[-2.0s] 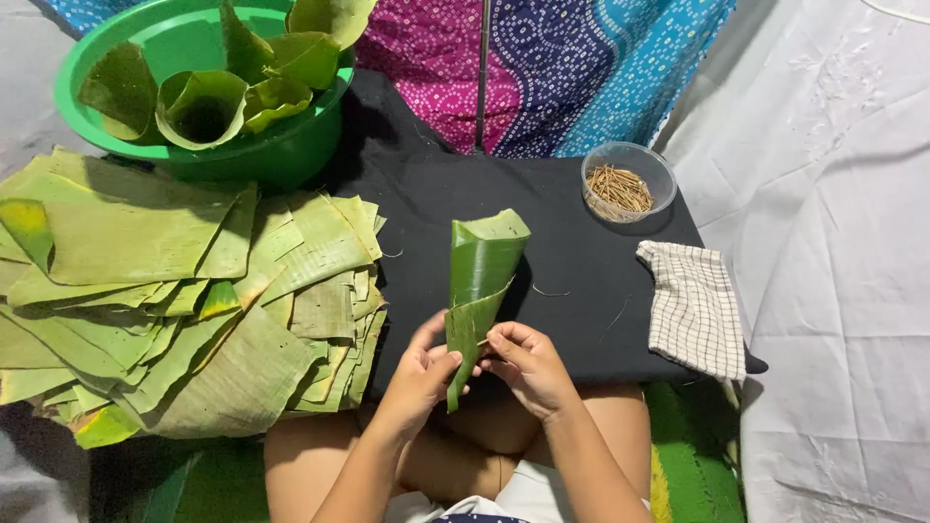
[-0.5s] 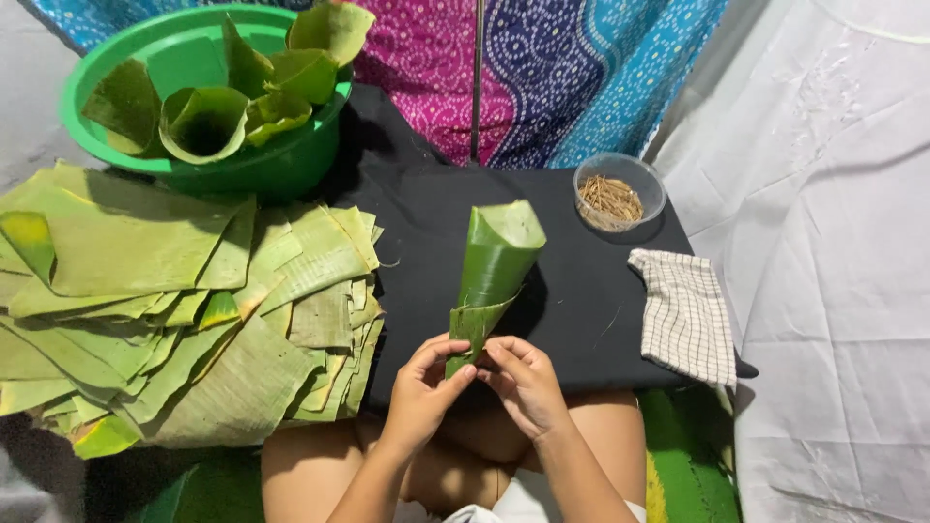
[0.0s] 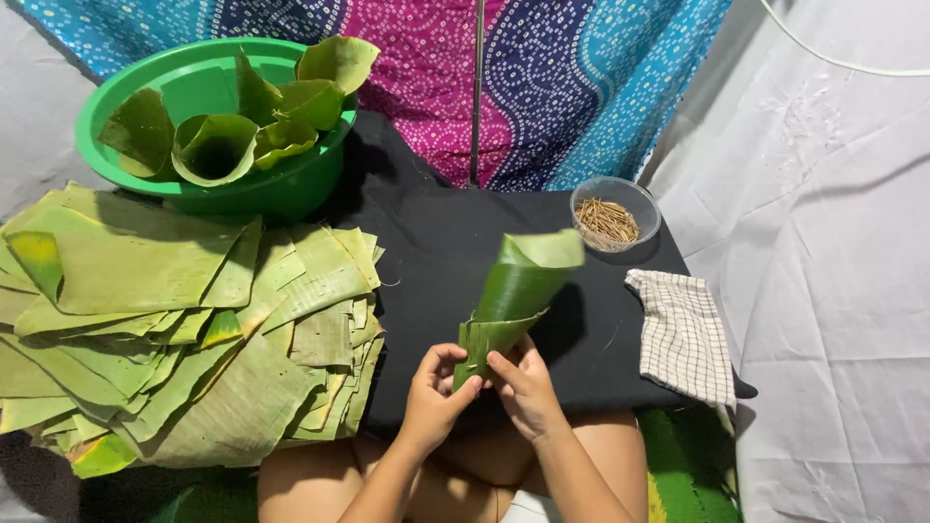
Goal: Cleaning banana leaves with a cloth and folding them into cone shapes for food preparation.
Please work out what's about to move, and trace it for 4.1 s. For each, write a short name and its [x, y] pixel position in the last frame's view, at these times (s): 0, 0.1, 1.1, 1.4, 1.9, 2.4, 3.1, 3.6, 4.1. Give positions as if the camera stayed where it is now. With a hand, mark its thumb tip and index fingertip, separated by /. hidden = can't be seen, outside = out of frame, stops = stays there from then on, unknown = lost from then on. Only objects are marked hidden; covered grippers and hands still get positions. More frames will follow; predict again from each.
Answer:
rolled banana leaf cone: [509, 298] [531, 306] [515, 222] [514, 230] [504, 243] [508, 256] [505, 270] [521, 250] [496, 261]
left hand: [474, 385]/[464, 354] [473, 386]/[466, 337] [477, 312]/[473, 300] [472, 302]/[478, 300] [486, 312]/[471, 300] [459, 299]/[483, 297] [465, 313]/[486, 308] [492, 323]/[481, 291] [468, 315]/[476, 287]
right hand: [494, 357]/[496, 324] [488, 354]/[480, 327] [476, 300]/[495, 269] [500, 289]/[501, 268] [495, 286]/[515, 263] [498, 285]/[511, 258] [517, 283]/[526, 249] [521, 277]/[536, 260] [517, 287]/[522, 255]

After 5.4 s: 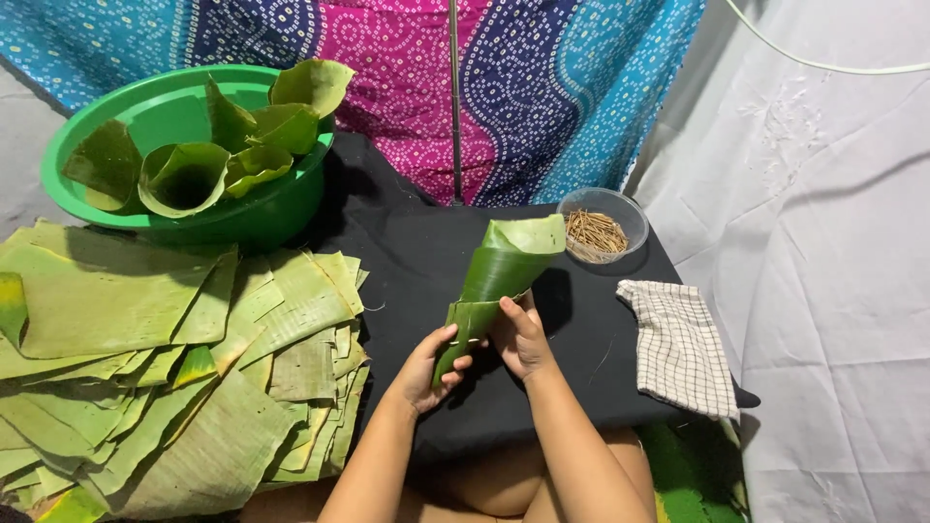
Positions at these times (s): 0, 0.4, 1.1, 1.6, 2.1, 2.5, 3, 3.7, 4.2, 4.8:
rolled banana leaf cone: [497, 283] [527, 279] [520, 279] [530, 271] [534, 259] [544, 260] [542, 268] [534, 278] [478, 289] [410, 342]
left hand: [453, 324]/[466, 316] [428, 316]/[426, 319] [455, 322]/[412, 295] [443, 314]/[444, 309] [447, 315]/[444, 306] [448, 315]/[454, 309] [421, 312]/[433, 306] [419, 312]/[420, 304] [440, 315]/[387, 301] [407, 387]/[379, 298]
right hand: [500, 300]/[510, 270] [498, 308]/[525, 271] [488, 313]/[516, 273] [517, 294]/[528, 275] [503, 297]/[523, 270] [524, 288]/[528, 274] [524, 287]/[531, 277] [539, 289]/[535, 283] [471, 320]/[470, 307] [429, 357]/[425, 289]

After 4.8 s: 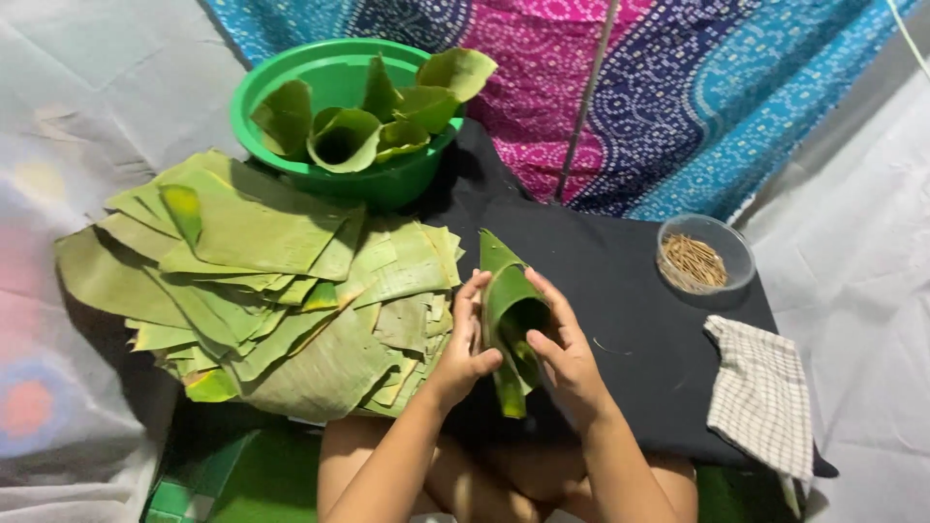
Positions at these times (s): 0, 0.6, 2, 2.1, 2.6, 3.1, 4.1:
rolled banana leaf cone: [510, 320] [390, 136] [318, 74] stops
flat banana leaf sheet: [331, 366] [331, 366] [331, 366] [331, 366] [343, 372] [362, 358] [430, 332]
left hand: [502, 359]/[484, 275] [379, 117]/[348, 69] [351, 273]/[350, 240] [346, 332]/[337, 281] [345, 331]/[320, 289] [374, 331]/[376, 297] [392, 354]/[369, 297]
right hand: [528, 336]/[534, 274] [421, 129]/[417, 78] [426, 225]/[413, 219] [432, 277]/[420, 278] [382, 319]/[383, 320] [415, 311]/[419, 318] [505, 356]/[508, 307]

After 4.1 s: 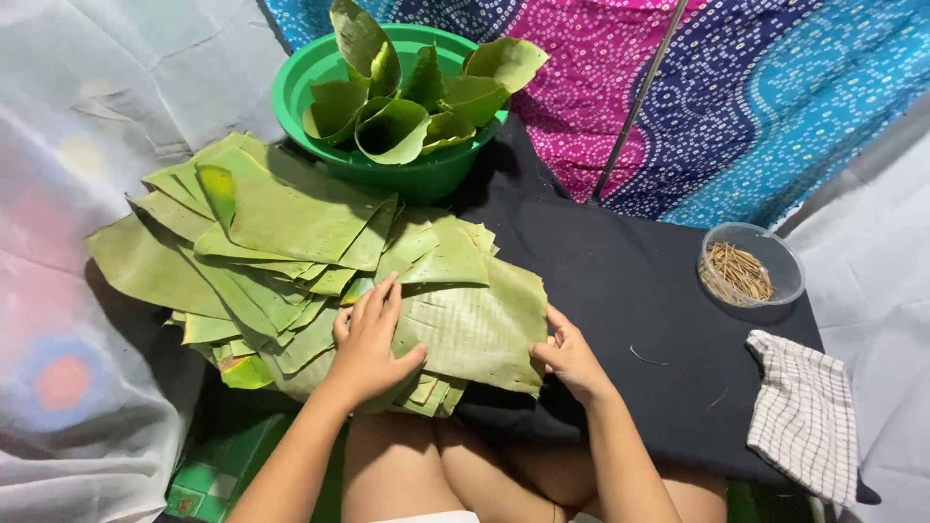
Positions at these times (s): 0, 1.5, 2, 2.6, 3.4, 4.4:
flat banana leaf sheet: [468, 328] [611, 340] [620, 341] [607, 348] stops
white checked cloth: [804, 413] [852, 388] [568, 340] [685, 335] [646, 328] [686, 336]
left hand: [424, 348]/[401, 287] [521, 375]/[510, 336] [504, 367]/[497, 356] [513, 369]/[509, 332] stops
right hand: [533, 353]/[537, 303] [868, 390]/[871, 384] [534, 342]/[532, 319] [644, 324]/[658, 295] [599, 315]/[611, 287] [641, 318]/[655, 293]

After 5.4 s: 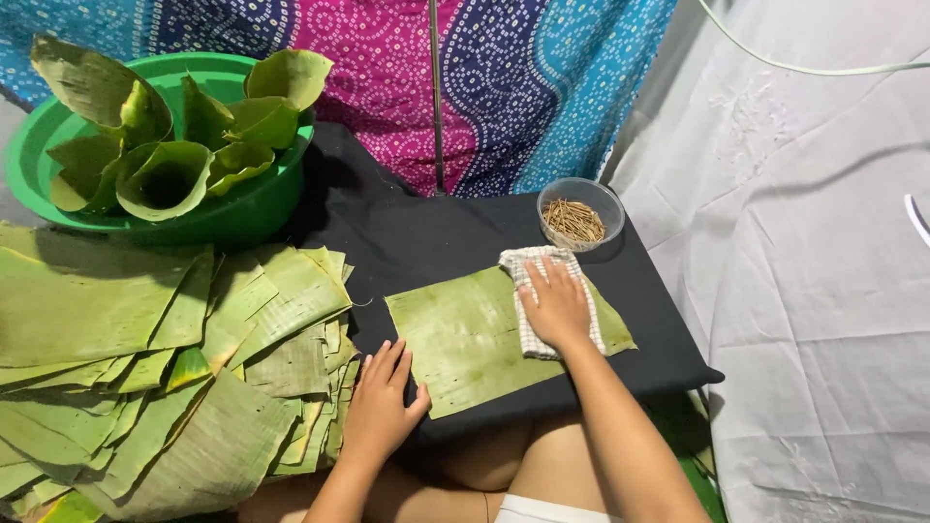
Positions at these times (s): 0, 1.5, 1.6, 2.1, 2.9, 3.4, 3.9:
white checked cloth: [552, 299] [466, 330] [488, 315] [544, 309] [603, 303] [657, 305] [657, 305]
left hand: [421, 386]/[405, 352] [420, 387]/[405, 353] [420, 387]/[404, 355] [417, 385]/[401, 353] [417, 384]/[402, 349] [442, 422]/[439, 371] [440, 423]/[437, 378]
right hand: [523, 290]/[531, 262] [432, 326]/[435, 296] [454, 308]/[459, 279] [526, 290]/[528, 271] [576, 288]/[576, 264] [610, 305]/[605, 287] [603, 321]/[590, 314]

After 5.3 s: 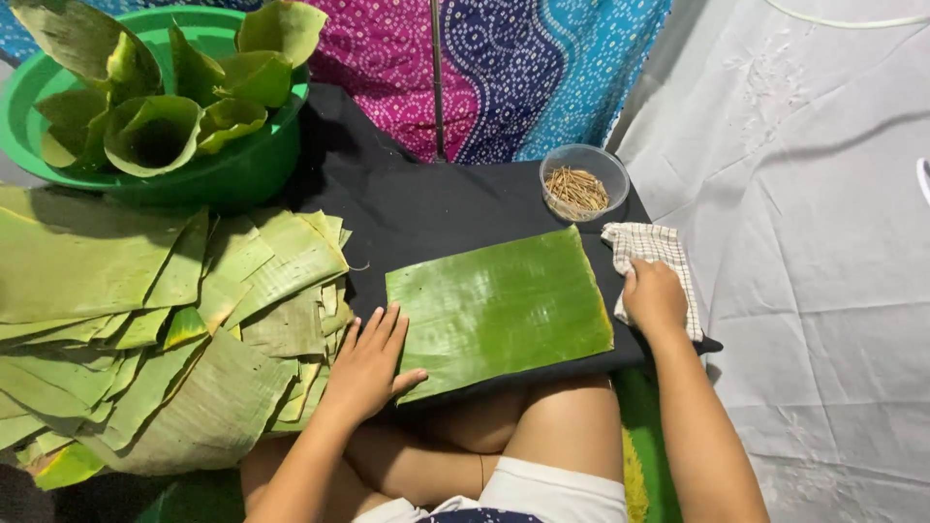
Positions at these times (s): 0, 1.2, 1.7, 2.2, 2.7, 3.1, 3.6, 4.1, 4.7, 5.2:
flat banana leaf sheet: [500, 311] [488, 312] [486, 308] [498, 311] [496, 308] [499, 307] [489, 307] [467, 301] [478, 315] [489, 334]
white checked cloth: [657, 276] [579, 264] [652, 277] stops
left hand: [427, 374]/[402, 320] [399, 345]/[387, 309] [405, 341]/[392, 318] [410, 338]/[402, 341] [416, 341]/[407, 349] [420, 348]/[415, 348] [417, 396]/[424, 369] [380, 366]/[388, 348] [379, 306]/[339, 294] [397, 356]/[390, 337]
right hand: [630, 274]/[634, 264] [564, 263]/[562, 237] [560, 274]/[548, 259] [421, 347]/[415, 322] [421, 341]/[422, 341] [452, 336]/[456, 352] [547, 335]/[558, 329] [588, 341]/[562, 306] [566, 235]/[566, 216] [590, 239]/[568, 270]

